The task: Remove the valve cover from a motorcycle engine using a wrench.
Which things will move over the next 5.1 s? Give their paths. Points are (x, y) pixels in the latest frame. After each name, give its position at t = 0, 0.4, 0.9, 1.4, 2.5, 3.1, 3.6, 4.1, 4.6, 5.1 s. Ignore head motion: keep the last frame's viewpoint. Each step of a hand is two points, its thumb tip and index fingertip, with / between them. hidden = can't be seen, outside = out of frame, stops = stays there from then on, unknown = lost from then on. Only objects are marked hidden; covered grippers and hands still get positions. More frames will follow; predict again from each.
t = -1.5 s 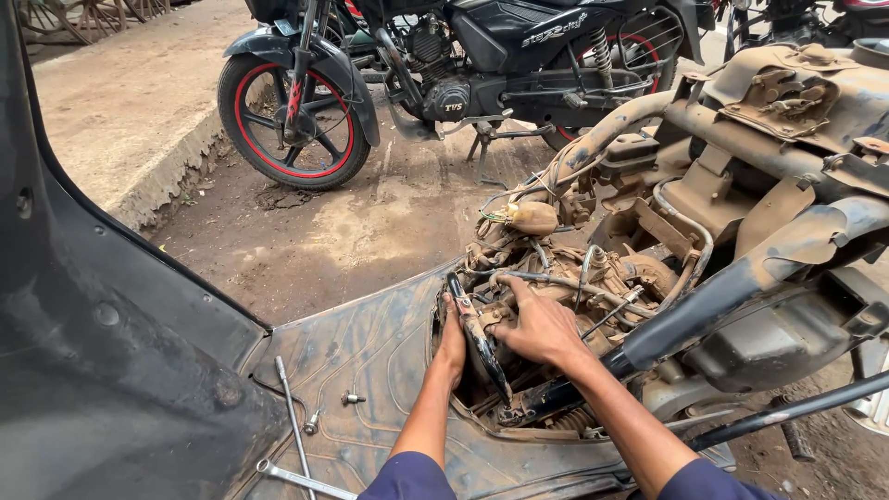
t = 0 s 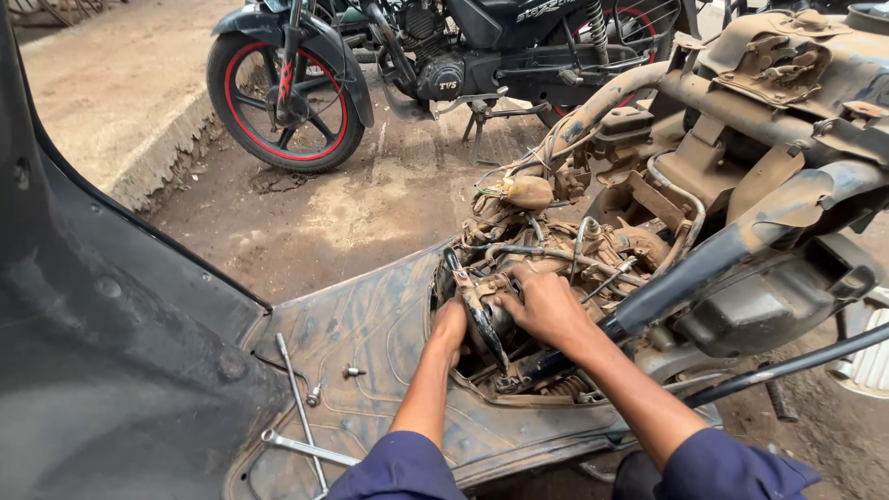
left hand: (458, 288)/(472, 300) (451, 283)/(471, 294) (469, 305)/(468, 293) (463, 303)/(466, 286) (453, 293)/(469, 287) (455, 276)/(479, 282) (468, 291)/(486, 304) (468, 289)/(479, 305) (468, 293)/(468, 304) (460, 287)/(476, 304)
right hand: (497, 300)/(513, 280) (520, 306)/(516, 271) (514, 304)/(515, 291) (499, 326)/(499, 273) (497, 331)/(493, 276) (507, 335)/(499, 279) (513, 338)/(492, 276) (512, 338)/(498, 276) (523, 332)/(503, 285) (510, 329)/(512, 279)

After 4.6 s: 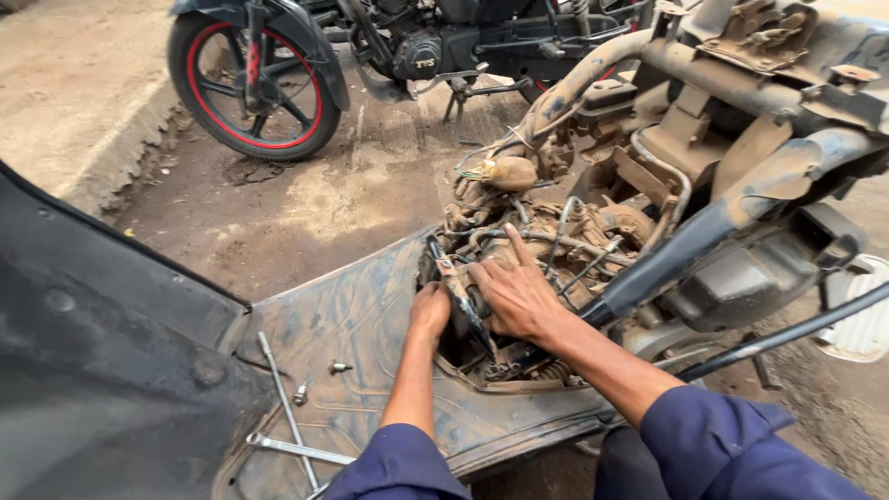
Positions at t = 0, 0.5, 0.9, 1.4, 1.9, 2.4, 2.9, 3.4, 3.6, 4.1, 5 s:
metal valve cover: (469, 297) (470, 292) (466, 293) (465, 287) (462, 282) (462, 287) (466, 288) (470, 284) (472, 283) (475, 279) (497, 280)
left hand: (444, 274)/(445, 285) (433, 269)/(451, 285) (429, 277)/(425, 276) (468, 334)/(429, 266) (463, 320)/(436, 266) (461, 323)/(433, 261) (468, 320)/(441, 267) (468, 320)/(452, 270) (468, 325)/(448, 268) (452, 299)/(440, 269) (437, 266)/(457, 273)
right hand: (498, 311)/(476, 265) (484, 308)/(485, 258) (480, 311)/(477, 257) (477, 308)/(484, 246) (479, 301)/(478, 240) (487, 285)/(470, 228) (496, 281)/(483, 252) (494, 289)/(494, 265) (497, 283)/(494, 259) (501, 276)/(502, 255) (518, 315)/(536, 292)

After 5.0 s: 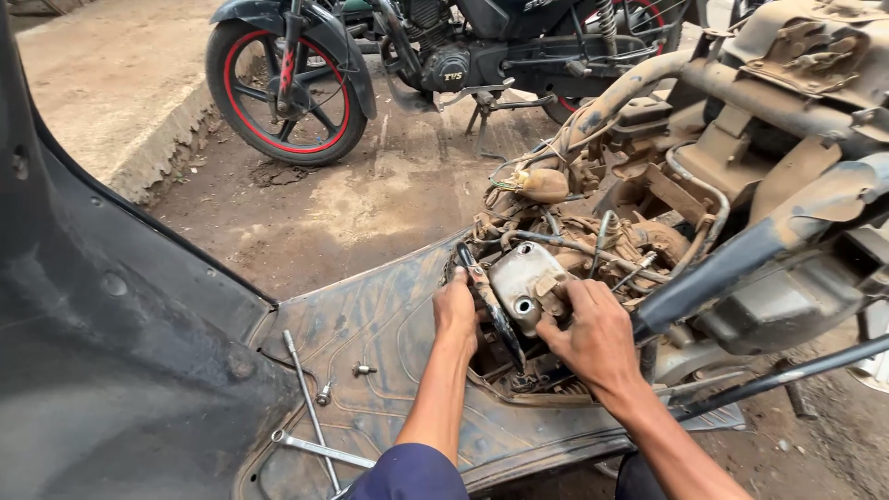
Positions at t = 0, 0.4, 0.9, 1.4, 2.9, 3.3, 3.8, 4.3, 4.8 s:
metal valve cover: (529, 285) (545, 294) (555, 233) (410, 329) (330, 383) stops
red-brown rubber gasket: hidden hidden hidden hidden (478, 324) (478, 323) (460, 326) (414, 320) (302, 297)
left hand: (465, 271)/(485, 278) (460, 254)/(456, 264) (466, 243)/(477, 244) (390, 276)/(410, 293) (464, 299)/(467, 312) (469, 305)/(477, 318) (427, 309)/(431, 326) (388, 305)/(391, 316) (319, 297)/(310, 301)
right hand: (549, 321)/(567, 299) (567, 337)/(579, 318) (590, 275)/(599, 249) (436, 361)/(420, 335) (510, 326)/(502, 317) (539, 319)/(532, 309) (550, 332)/(558, 327) stops

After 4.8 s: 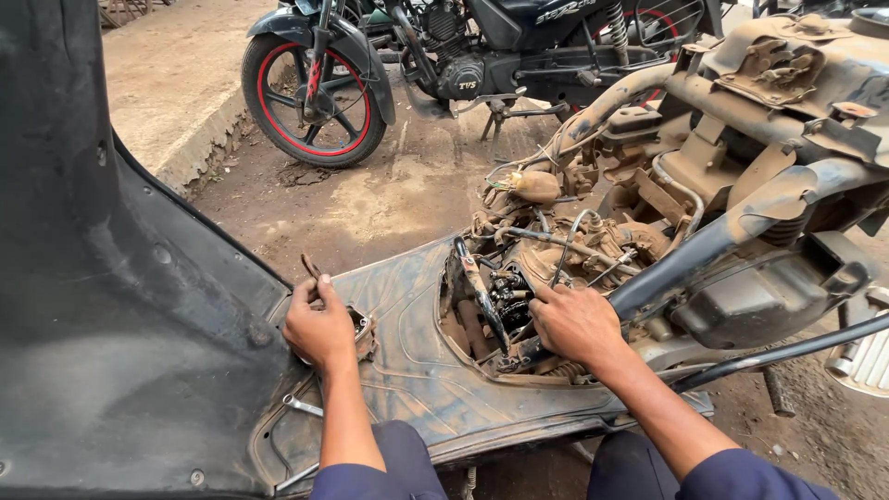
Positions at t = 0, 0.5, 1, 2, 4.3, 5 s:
red-brown rubber gasket: (314, 275) (314, 323) stops
chrome socket wrench: hidden hidden hidden hidden outside (551, 301)
left hand: (329, 276)/(321, 280) (429, 290)/(424, 286) (389, 297)/(439, 285) (501, 435)/(438, 391) (472, 362)/(471, 344) (483, 352)/(491, 339)
right hand: (539, 317)/(548, 314) (538, 299)/(536, 290) (453, 321)/(473, 266) (581, 435)/(596, 404) (729, 482)/(735, 475) (590, 283)/(559, 277)

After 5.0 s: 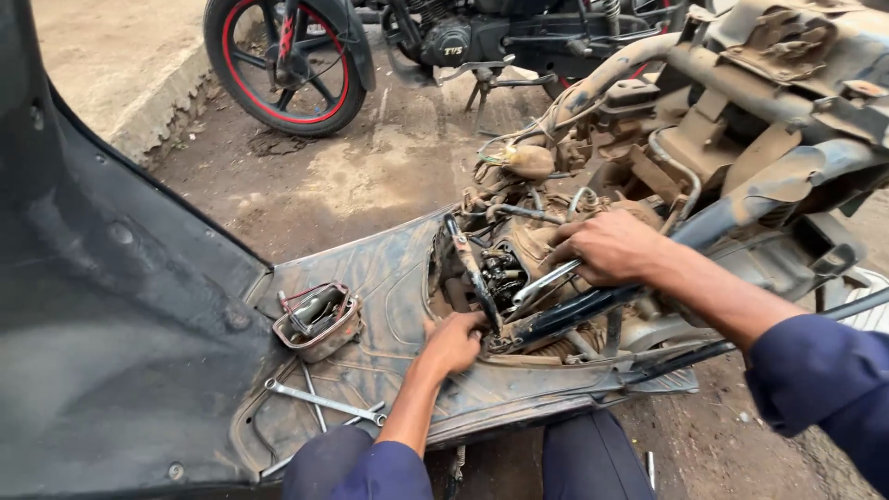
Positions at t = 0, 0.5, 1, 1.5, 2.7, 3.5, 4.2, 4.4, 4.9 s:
chrome socket wrench: (546, 282) (544, 267) (535, 267) (537, 298) (526, 303) (532, 292) (543, 272) (544, 272) (536, 269)
left hand: (474, 332)/(482, 319) (474, 335)/(486, 328) (479, 329)/(483, 327) (478, 313)/(474, 304) (505, 313)/(464, 282) (500, 316)/(461, 276) stops
right hand: (586, 264)/(554, 258) (579, 239)/(591, 242) (563, 281)/(546, 253) (575, 276)/(562, 277) (552, 274)/(556, 271) (540, 267)/(541, 259) (534, 255)/(532, 276) (532, 257)/(534, 279) (522, 258)/(533, 276)

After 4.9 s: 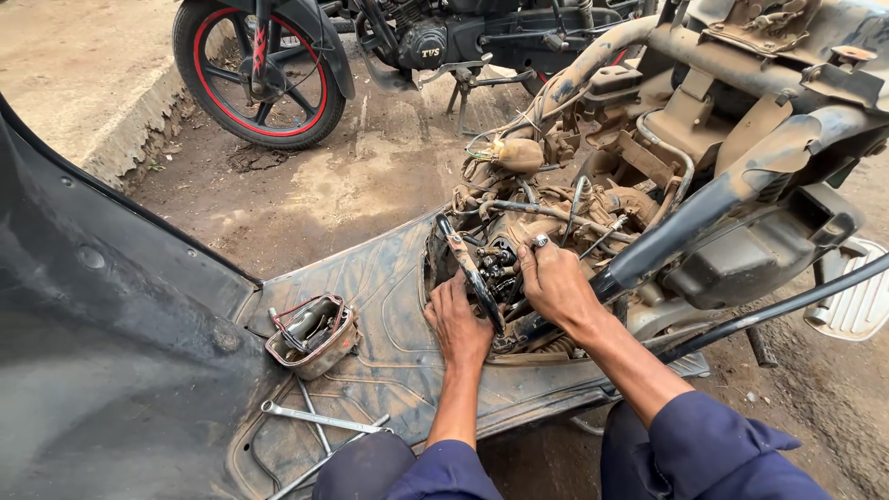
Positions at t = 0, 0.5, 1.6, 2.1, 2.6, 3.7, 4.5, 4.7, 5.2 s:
chrome socket wrench: (535, 257) (525, 261) (547, 242) (552, 246) (558, 253) (529, 283) (523, 279) (520, 279) (530, 263)
left hand: (504, 310)/(457, 271) (493, 305)/(463, 275) (499, 304)/(470, 281) (504, 306)/(467, 278) (506, 309)/(463, 274) (500, 312)/(472, 275) (500, 310)/(471, 279) (499, 312)/(470, 278) (500, 313)/(476, 274)
right hand: (520, 247)/(531, 264) (512, 253)/(520, 259) (534, 235)/(534, 247) (541, 235)/(537, 255) (553, 242)/(539, 254) (535, 264)/(529, 253) (543, 258)/(531, 255) (546, 260)/(529, 255) (514, 259)/(515, 259)

